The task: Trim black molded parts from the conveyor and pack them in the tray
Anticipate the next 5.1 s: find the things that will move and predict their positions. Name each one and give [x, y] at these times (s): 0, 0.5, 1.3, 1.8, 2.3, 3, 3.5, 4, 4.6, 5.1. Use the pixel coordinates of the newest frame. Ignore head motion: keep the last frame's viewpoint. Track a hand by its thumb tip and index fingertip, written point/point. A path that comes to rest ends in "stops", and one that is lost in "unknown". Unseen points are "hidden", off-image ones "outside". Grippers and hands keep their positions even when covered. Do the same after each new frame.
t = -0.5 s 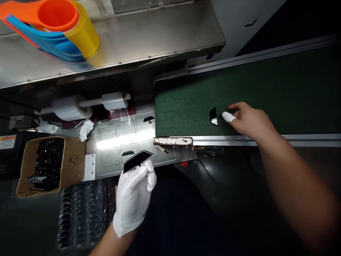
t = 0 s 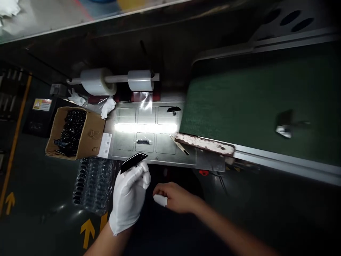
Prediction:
glossy black molded part: [133, 162] [140, 146] [135, 188] [140, 193] [139, 194] [140, 200] [136, 203] [133, 200] [119, 181] [117, 174]
left hand: [143, 167]/[147, 177] [143, 149]/[145, 152] [138, 192]/[138, 185] [129, 188]/[139, 193] [137, 189]/[140, 196] [142, 193]/[143, 184] [135, 192]/[138, 192] [130, 200]/[131, 201] [117, 176]/[125, 174] [116, 177]/[122, 170]
right hand: [156, 201]/[154, 199] [149, 182]/[146, 177] [137, 191]/[140, 191] [144, 199]/[149, 201] [145, 201]/[150, 203] [141, 206]/[148, 208] [138, 208]/[145, 209] [135, 205]/[137, 196] [120, 185]/[119, 183] [118, 175]/[121, 172]

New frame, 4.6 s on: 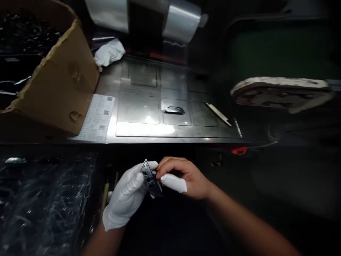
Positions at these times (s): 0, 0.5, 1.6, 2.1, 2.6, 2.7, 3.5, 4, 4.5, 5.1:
glossy black molded part: [151, 178] [139, 164] hidden hidden [195, 161] [194, 166] [173, 182] [175, 181] [179, 177] [189, 175]
beige craft knife: [218, 114] [218, 114] [218, 114] [218, 114] [219, 129] [222, 158] [177, 175] [174, 174] [180, 178] [197, 158]
left hand: [142, 168]/[155, 162] [143, 168]/[146, 157] unknown
right hand: [162, 184]/[158, 179] [145, 165]/[146, 162] outside [212, 128]/[209, 112] [221, 140]/[214, 128] [225, 158]/[213, 148] [184, 210]/[182, 183] [181, 200]/[184, 180] [182, 201]/[187, 183] [210, 162]/[193, 150]

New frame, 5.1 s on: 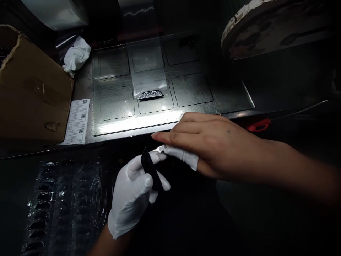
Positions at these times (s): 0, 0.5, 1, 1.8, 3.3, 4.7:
glossy black molded part: [151, 169] [153, 174] [153, 175] [144, 169] [139, 160] hidden
beige craft knife: [163, 148] [159, 153] [158, 156] [154, 158] [159, 162] [218, 89]
left hand: [153, 170]/[161, 156] [160, 172]/[163, 160] [154, 171]/[164, 164] [148, 169]/[152, 151] [138, 157]/[137, 146] unknown
right hand: [181, 151]/[156, 140] [175, 151]/[162, 151] [176, 148]/[167, 152] [175, 156]/[162, 156] [178, 157]/[175, 163] [216, 118]/[211, 107]

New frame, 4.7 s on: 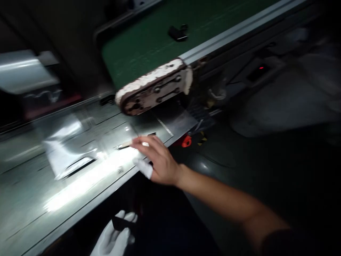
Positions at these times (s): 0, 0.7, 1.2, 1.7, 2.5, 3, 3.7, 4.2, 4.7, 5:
glossy black molded part: hidden hidden [141, 200] [134, 208] [85, 252] [75, 171] [72, 190] stops
film-covered black molded part: [76, 167] [76, 167] [76, 167] [76, 167] [76, 167] [76, 167] [83, 163] [91, 170] [88, 197] [84, 198]
beige craft knife: [136, 142] [135, 145] [135, 145] [135, 145] [135, 145] [135, 145] [116, 148] [137, 141] [98, 172] [64, 198]
red air blow gun: [186, 142] [182, 198] [168, 190] [205, 163] [187, 144] stops
clear protective film strip: [61, 139] [61, 139] [61, 139] [61, 139] [61, 139] [61, 139] [61, 139] [66, 136] [60, 145] [58, 140]
right hand: [145, 165]/[137, 158] [185, 202]/[182, 194] [169, 200]/[175, 192] [195, 169]/[192, 161] outside [79, 178]/[73, 178] [117, 146]/[110, 144] [147, 147]/[133, 142] [124, 165]/[87, 176] [89, 181]/[69, 191]

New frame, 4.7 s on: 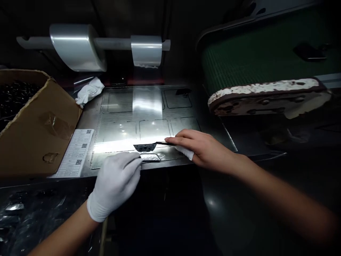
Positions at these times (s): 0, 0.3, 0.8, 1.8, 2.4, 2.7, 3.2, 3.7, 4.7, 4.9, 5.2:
glossy black molded part: [309, 52] [309, 52] [309, 52] [309, 52] [309, 52] [309, 52] [309, 52] [309, 52] [309, 52] [291, 58] outside
film-covered black molded part: [150, 157] [147, 156] [147, 156] [142, 197] [31, 203] [43, 199] hidden hidden hidden hidden hidden
beige craft knife: [169, 144] [141, 149] [176, 150] [200, 132] stops
clear protective film strip: [148, 110] [145, 105] [145, 105] [145, 105] [145, 105] [145, 105] [145, 105] hidden hidden [145, 118] [148, 111]
left hand: [136, 166]/[144, 157] [130, 149]/[132, 145] [134, 150]/[136, 147] [141, 208]/[144, 198] [17, 207]/[18, 207] [37, 201]/[32, 203] [117, 172]/[123, 164] unknown
right hand: [192, 149]/[165, 142] [162, 147]/[145, 146] [200, 150]/[178, 147] [147, 218]/[150, 225] [125, 225]/[123, 219] [154, 205]/[150, 198] [174, 182]/[173, 183] [180, 183]/[176, 182] outside [340, 27]/[332, 37] outside

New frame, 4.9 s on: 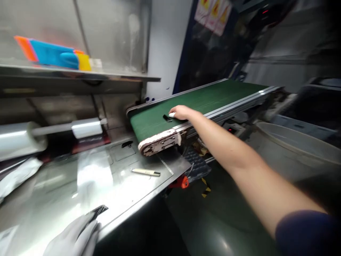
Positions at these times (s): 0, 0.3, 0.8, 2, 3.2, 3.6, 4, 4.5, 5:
glossy black molded part: [99, 210] [95, 205] stops
glossy black molded part: [168, 118] [164, 108] outside outside hidden hidden hidden outside outside
beige craft knife: [146, 172] [146, 172] [146, 172] [146, 172] [146, 172] [146, 172] [146, 172] [134, 194] outside
clear protective film strip: [94, 176] [98, 168] stops
left hand: [96, 239]/[105, 224] outside outside outside unknown
right hand: [170, 110]/[172, 112] [169, 106]/[174, 117] outside outside unknown

